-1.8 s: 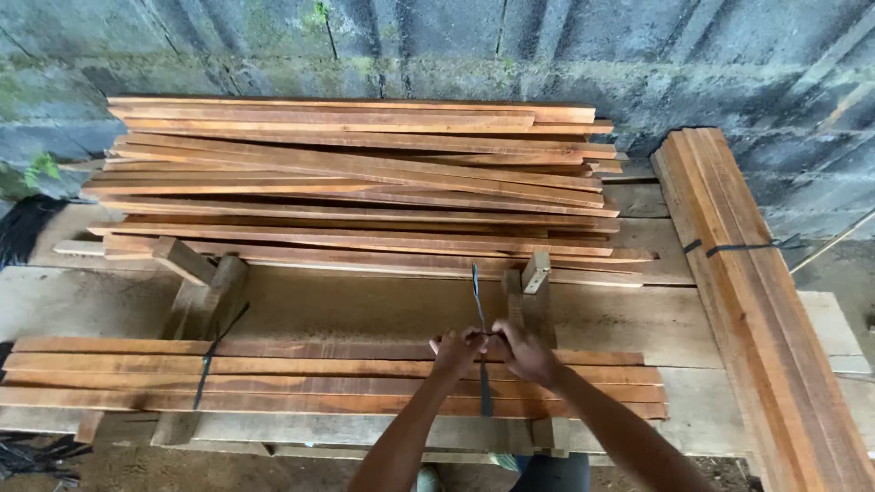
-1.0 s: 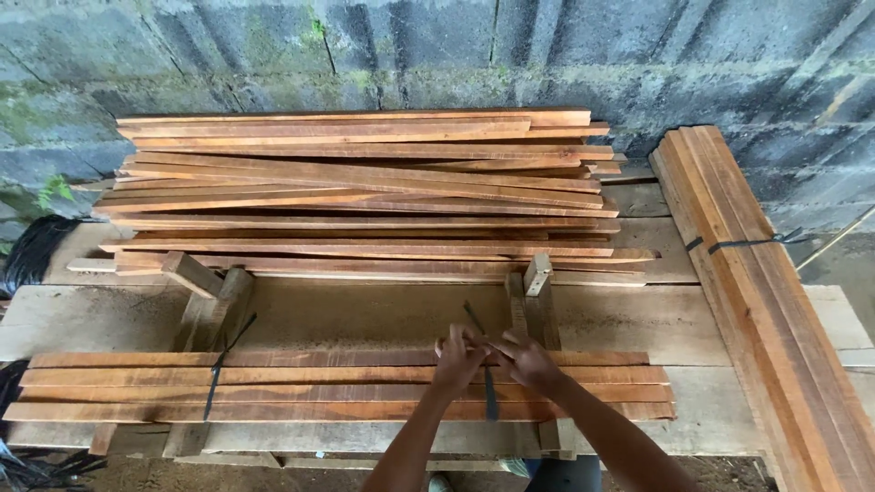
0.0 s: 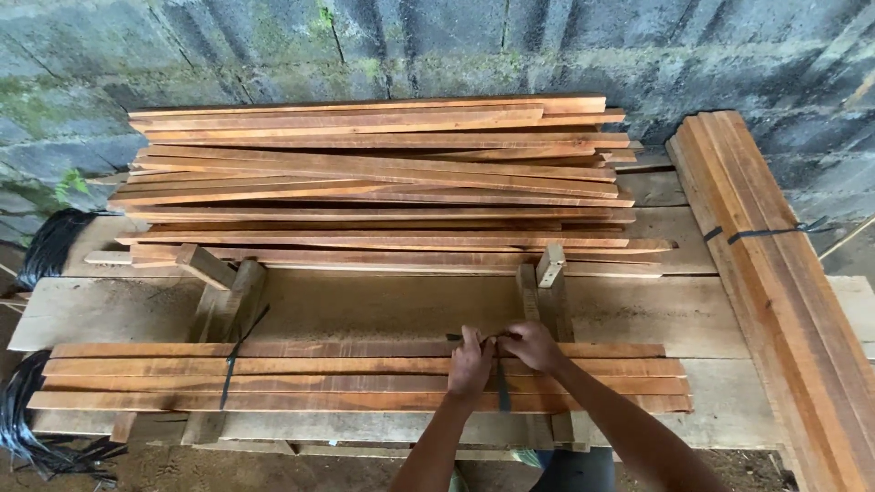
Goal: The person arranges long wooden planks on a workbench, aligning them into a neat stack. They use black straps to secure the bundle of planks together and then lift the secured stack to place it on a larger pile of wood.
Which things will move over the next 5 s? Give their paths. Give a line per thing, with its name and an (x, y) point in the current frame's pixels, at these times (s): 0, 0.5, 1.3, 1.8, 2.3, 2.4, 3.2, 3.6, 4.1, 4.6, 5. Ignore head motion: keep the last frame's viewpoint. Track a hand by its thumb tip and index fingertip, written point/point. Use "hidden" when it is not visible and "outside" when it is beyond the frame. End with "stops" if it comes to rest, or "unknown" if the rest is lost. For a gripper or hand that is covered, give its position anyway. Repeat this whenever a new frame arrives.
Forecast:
black strap: (500, 372) (504, 374) (501, 377) (502, 375) (501, 375) (501, 376) (505, 384) stops
left hand: (493, 338)/(475, 333) (491, 345)/(492, 338) (498, 348)/(490, 346) (497, 345)/(489, 340) (495, 350)/(490, 352) (496, 352)/(489, 356) (501, 358)/(495, 360) (499, 362)/(490, 369) (437, 338)/(436, 326) (431, 328)/(421, 337) (429, 325)/(418, 332)
right hand: (499, 340)/(499, 336) (499, 337)/(500, 343) (497, 338)/(506, 345) (499, 337)/(503, 337) (498, 334)/(508, 332) (499, 336)/(508, 331) (483, 306)/(501, 310) (477, 307)/(494, 308) (485, 317)/(499, 337) (480, 330)/(498, 338) (482, 330)/(495, 339)

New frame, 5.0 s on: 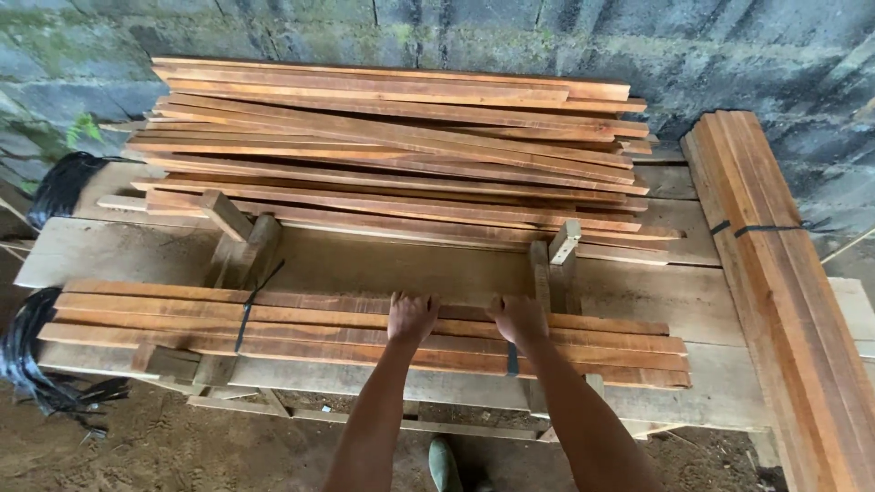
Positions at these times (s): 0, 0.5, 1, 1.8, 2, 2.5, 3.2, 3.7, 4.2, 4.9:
strapped bundle of wooden planks: (373, 332) (375, 312) (365, 326) (354, 318) (354, 311) (375, 305) (370, 278) (376, 281) (392, 278) (390, 273)
black strap: (513, 357) hidden hidden (518, 322) (522, 315) (538, 309) (538, 281) (534, 283) (519, 318) (511, 317)
left hand: (437, 295)/(426, 302) (433, 311)/(416, 284) (432, 326)/(420, 293) (328, 328)/(319, 284) (320, 350)/(323, 292) (309, 323)/(333, 278) (309, 289)/(293, 249) (407, 296)/(400, 258) (400, 291)/(400, 255) (394, 284)/(394, 256)
right hand: (489, 301)/(501, 312) (496, 308)/(518, 281) (474, 310)/(506, 284) (376, 332)/(404, 281) (421, 348)/(421, 288) (458, 325)/(448, 280) (460, 294)/(473, 259) (429, 294)/(430, 263) (512, 296)/(521, 268) (503, 293)/(513, 261)

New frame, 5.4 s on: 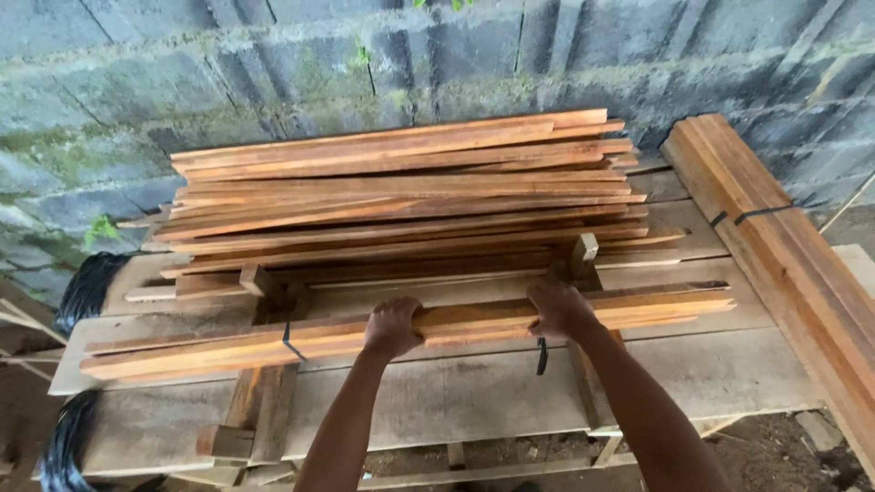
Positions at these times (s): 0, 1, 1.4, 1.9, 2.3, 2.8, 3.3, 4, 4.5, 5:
black strap: (543, 354) (548, 324) (548, 323) (547, 361) (547, 365) (551, 359) (556, 363) (554, 363) (557, 325) (543, 331)
left hand: (421, 338)/(418, 309) (526, 337)/(513, 305) (520, 334)/(509, 297) (575, 338)/(556, 312) (576, 341)/(559, 315) (584, 334)/(563, 301) (583, 336)/(564, 306) (583, 334)/(562, 303) (542, 333)/(538, 302) (369, 353)/(361, 323)
right hand: (532, 331)/(535, 299) (572, 327)/(556, 290) (658, 326)/(663, 302) (654, 335)/(651, 306) (655, 339)/(662, 319) (651, 331)/(670, 311) (652, 329)/(670, 310) (591, 339)/(598, 312) (591, 336)/(601, 304) (557, 341)/(562, 311)

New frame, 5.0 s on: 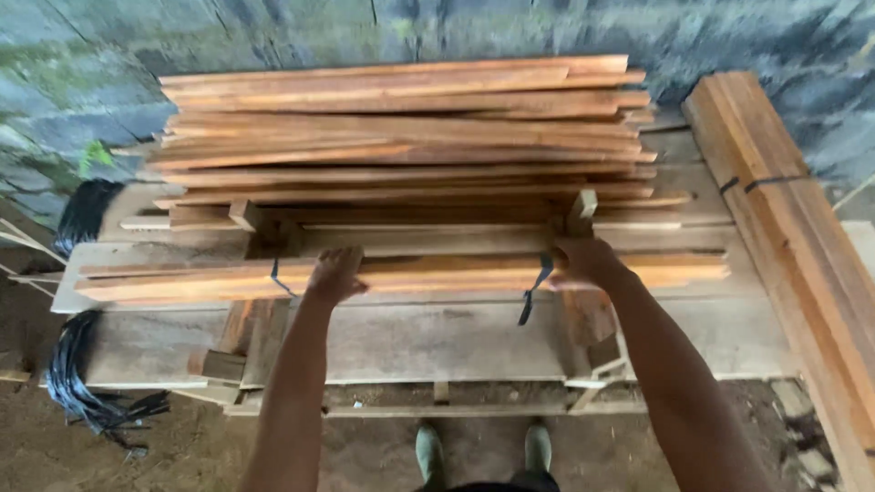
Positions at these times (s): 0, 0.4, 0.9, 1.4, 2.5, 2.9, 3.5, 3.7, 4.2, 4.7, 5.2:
strapped bundle of wooden planks: (407, 276) (419, 266) (412, 269) (405, 264) (427, 277) (411, 289) (402, 293) (396, 293) (387, 285) (365, 290) (336, 285)
black strap: (539, 279) (552, 260) (550, 263) (546, 258) (543, 274) (529, 288) (512, 291) (506, 289) (490, 279) (466, 286) (412, 280)
left hand: (365, 290)/(358, 260) (375, 282)/(368, 241) (374, 286)/(369, 251) (366, 272)/(363, 245) (333, 294)/(336, 254) (251, 308)/(240, 270) (247, 311)/(236, 276) (242, 310)/(230, 273) (239, 310)/(230, 265) (241, 297)/(229, 265) (146, 314)/(142, 265)
right hand: (551, 289)/(559, 260) (468, 279)/(474, 248) (465, 283)/(475, 253) (464, 272)/(472, 250) (374, 293)/(384, 259) (372, 306)/(389, 272) (363, 310)/(380, 277) (361, 306)/(377, 273) (337, 303)/(359, 274) (222, 307)/(238, 275) (212, 305)/(232, 269)

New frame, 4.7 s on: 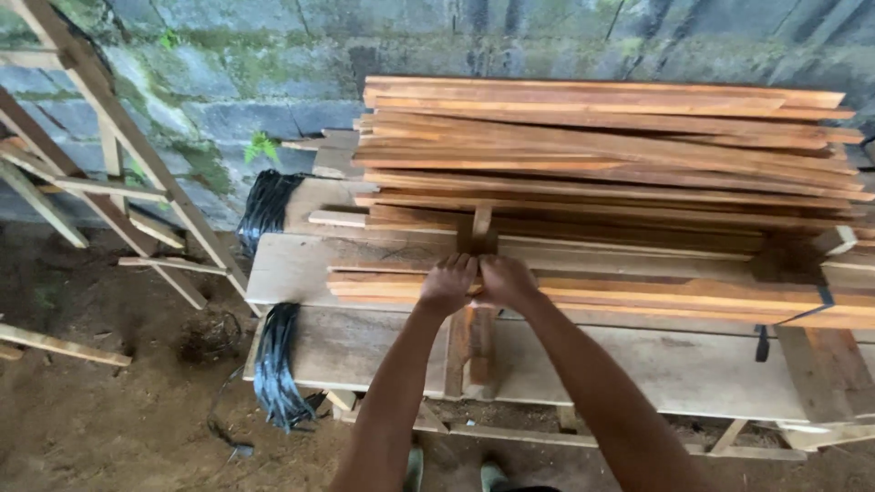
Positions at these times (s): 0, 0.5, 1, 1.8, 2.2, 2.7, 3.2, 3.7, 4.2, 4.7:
strapped bundle of wooden planks: (643, 298) (629, 291) (627, 294) (643, 295) (636, 289) (631, 285) (626, 287) (626, 289) (630, 295) (661, 306)
black strap: (822, 301) (784, 291) (780, 292) (798, 294) (785, 284) (775, 276) (763, 278) (760, 292) (759, 313) (829, 313)
left hand: (478, 296)/(470, 264) (390, 306)/(379, 258) (334, 268)/(348, 274) (344, 282)/(345, 273) (337, 281)/(342, 274) (333, 285)/(345, 281) (328, 304)/(335, 293) (331, 293)/(345, 286) (349, 257)/(356, 253) (483, 298)/(453, 269)
right hand: (470, 305)/(482, 274) (466, 302)/(475, 268) (444, 308)/(457, 269) (411, 308)/(431, 267) (412, 307)/(427, 267) (409, 308)/(427, 273) (406, 309)/(422, 271) (393, 310)/(426, 269) (391, 301)/(427, 262) (500, 316)/(515, 273)

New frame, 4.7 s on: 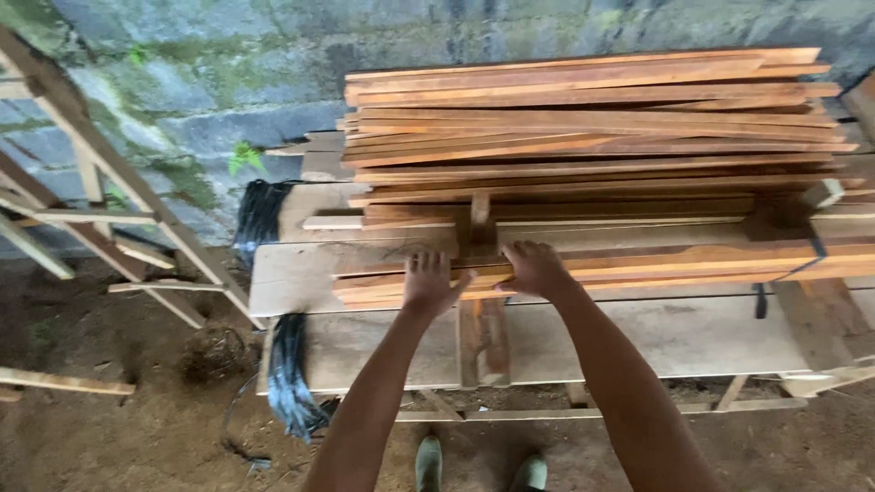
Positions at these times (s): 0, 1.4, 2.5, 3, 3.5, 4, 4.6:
black strap: (813, 256) (831, 255) (824, 261) (816, 263) (813, 258) (806, 256) (803, 262)
left hand: (474, 275)/(442, 249) (489, 295)/(479, 253) (551, 293)/(542, 254) (619, 297)/(609, 262) (619, 288)/(601, 246) (617, 288)/(592, 255) (612, 295)/(591, 260)
right hand: (492, 291)/(504, 247) (554, 285)/(557, 254) (615, 288)/(621, 264) (650, 293)/(656, 264) (726, 280)/(733, 255) (720, 281)/(728, 257) (721, 289)/(724, 265)

